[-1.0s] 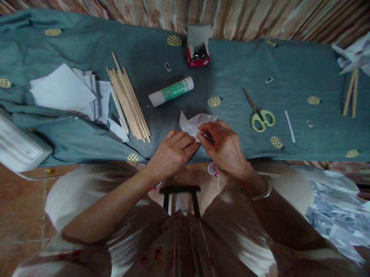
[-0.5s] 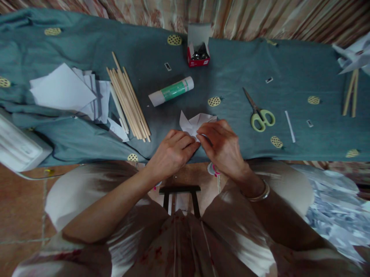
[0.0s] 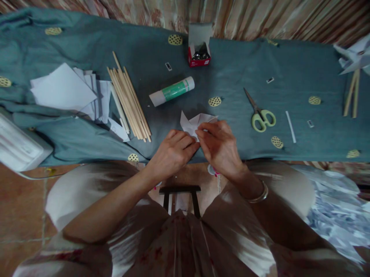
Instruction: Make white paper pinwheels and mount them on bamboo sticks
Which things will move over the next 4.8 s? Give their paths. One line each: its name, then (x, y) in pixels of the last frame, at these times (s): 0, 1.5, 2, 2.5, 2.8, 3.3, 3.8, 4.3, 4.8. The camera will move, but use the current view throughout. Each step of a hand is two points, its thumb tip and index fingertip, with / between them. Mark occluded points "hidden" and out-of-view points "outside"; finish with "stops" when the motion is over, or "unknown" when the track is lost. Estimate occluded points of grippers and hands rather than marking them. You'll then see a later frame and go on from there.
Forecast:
left hand: (197, 149)/(198, 147) (196, 148)/(198, 145) (196, 148)/(198, 144) (196, 148)/(200, 143) (196, 149)/(199, 144) (196, 149)/(199, 144) (198, 149)/(201, 140) stops
right hand: (199, 136)/(194, 137) (218, 132)/(212, 129) (215, 128)/(221, 125) (211, 133)/(207, 132) (209, 135)/(203, 132) (206, 137)/(201, 133) stops

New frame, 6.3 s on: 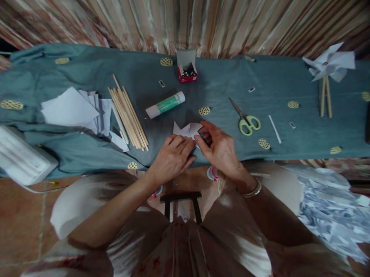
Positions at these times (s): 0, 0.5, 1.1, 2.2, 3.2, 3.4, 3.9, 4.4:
white paper pinwheel: (191, 133) (192, 134) (192, 136) (193, 121) (192, 115) stops
left hand: (196, 156)/(197, 142) (195, 153)/(195, 137) (193, 152)/(193, 136) (187, 122)/(188, 121) (195, 117)/(191, 118) (195, 119)/(191, 117) (192, 117)/(188, 116) (191, 118)/(188, 117)
right hand: (196, 136)/(198, 124) (197, 136)/(201, 123) (197, 137)/(199, 123) (207, 114)/(213, 105) (205, 113)/(203, 121) (203, 113)/(201, 120) (205, 111)/(202, 123) (201, 117)/(199, 132)

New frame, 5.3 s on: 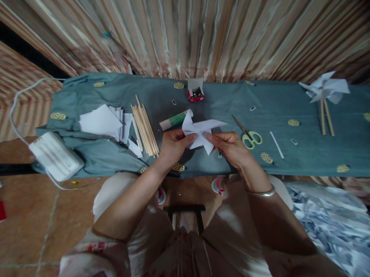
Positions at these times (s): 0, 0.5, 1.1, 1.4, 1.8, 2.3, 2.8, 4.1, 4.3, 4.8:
white paper pinwheel: (200, 132) (200, 132) (199, 132) (200, 132) (202, 132) (204, 135) (205, 138) (202, 140) (200, 136) (168, 111)
left hand: (199, 135)/(197, 133) (199, 134)/(197, 134) (198, 133)/(196, 132) (199, 134)/(197, 133) (201, 135)/(198, 132) (207, 139)/(201, 136) (206, 140)/(202, 139) (210, 148)/(200, 143) (206, 142)/(197, 139) (170, 113)/(165, 115)
right hand: (206, 137)/(208, 148) (205, 138)/(209, 150) (206, 137)/(206, 147) (208, 136)/(205, 138) (210, 136)/(205, 135) (204, 140)/(204, 135) (203, 141)/(203, 134) (200, 144)/(199, 136) (200, 139)/(201, 138) (206, 121)/(205, 125)

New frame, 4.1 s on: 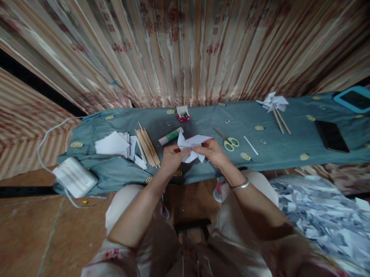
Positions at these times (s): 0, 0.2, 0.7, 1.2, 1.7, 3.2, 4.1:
white paper pinwheel: (191, 146) (190, 144) (166, 130) (154, 123) (155, 123) (158, 123) (173, 127)
left hand: (196, 150)/(191, 149) (193, 147)/(188, 146) (167, 130)/(164, 133) (155, 124)/(152, 126) (156, 124)/(153, 127) (159, 124)/(157, 126) (173, 128)/(171, 131)
right hand: (190, 149)/(189, 144) (189, 145)/(191, 146) (193, 133)/(193, 137) (186, 114)/(184, 114) (184, 115)/(183, 116) (186, 112)/(185, 114) (193, 146)/(191, 149)

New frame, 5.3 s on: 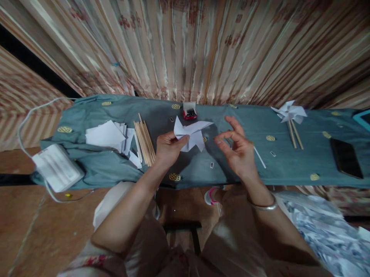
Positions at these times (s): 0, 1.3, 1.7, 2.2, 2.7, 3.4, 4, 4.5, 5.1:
white paper pinwheel: (190, 135) (196, 143) (195, 143) (195, 144) (196, 145) (194, 144) (194, 144) (193, 143) (193, 141)
metal thumbtack: (215, 139) (197, 146) (197, 146) (198, 147) (198, 146) (197, 146) (193, 145) (192, 144) (191, 142)
left hand: (192, 137)/(189, 135) (201, 146)/(196, 144) (200, 146)/(195, 144) (202, 148)/(197, 146) (202, 149)/(199, 145) (201, 148)/(197, 142) (199, 149)/(193, 144) (197, 147)/(191, 145) (195, 144)/(190, 142)
right hand: (214, 140)/(213, 142) (200, 148)/(200, 149) (200, 148)/(199, 149) (199, 148)/(199, 150) (199, 148)/(200, 150) (197, 147)/(201, 134) (195, 146)/(196, 141) (192, 144)/(194, 143) (191, 143)/(195, 145)

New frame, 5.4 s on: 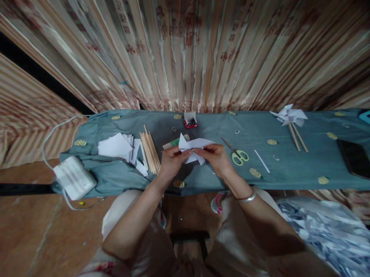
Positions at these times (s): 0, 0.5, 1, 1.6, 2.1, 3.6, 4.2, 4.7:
white paper pinwheel: (194, 149) (193, 149) (193, 149) (189, 150) (186, 153) (200, 143) stops
metal thumbtack: (193, 150) (192, 150) (191, 149) (188, 151) (185, 155) (200, 143) stops
left hand: (196, 152)/(192, 148) (197, 152)/(192, 149) (195, 151)/(191, 147) (191, 153)/(188, 149) (188, 156)/(185, 152) (151, 144)/(150, 138) (154, 144)/(154, 142) (155, 144)/(155, 146)
right hand: (192, 151)/(196, 152) (192, 151)/(196, 152) (191, 151)/(195, 152) (187, 153)/(190, 151) (184, 155)/(186, 154) (202, 143)/(204, 145) stops

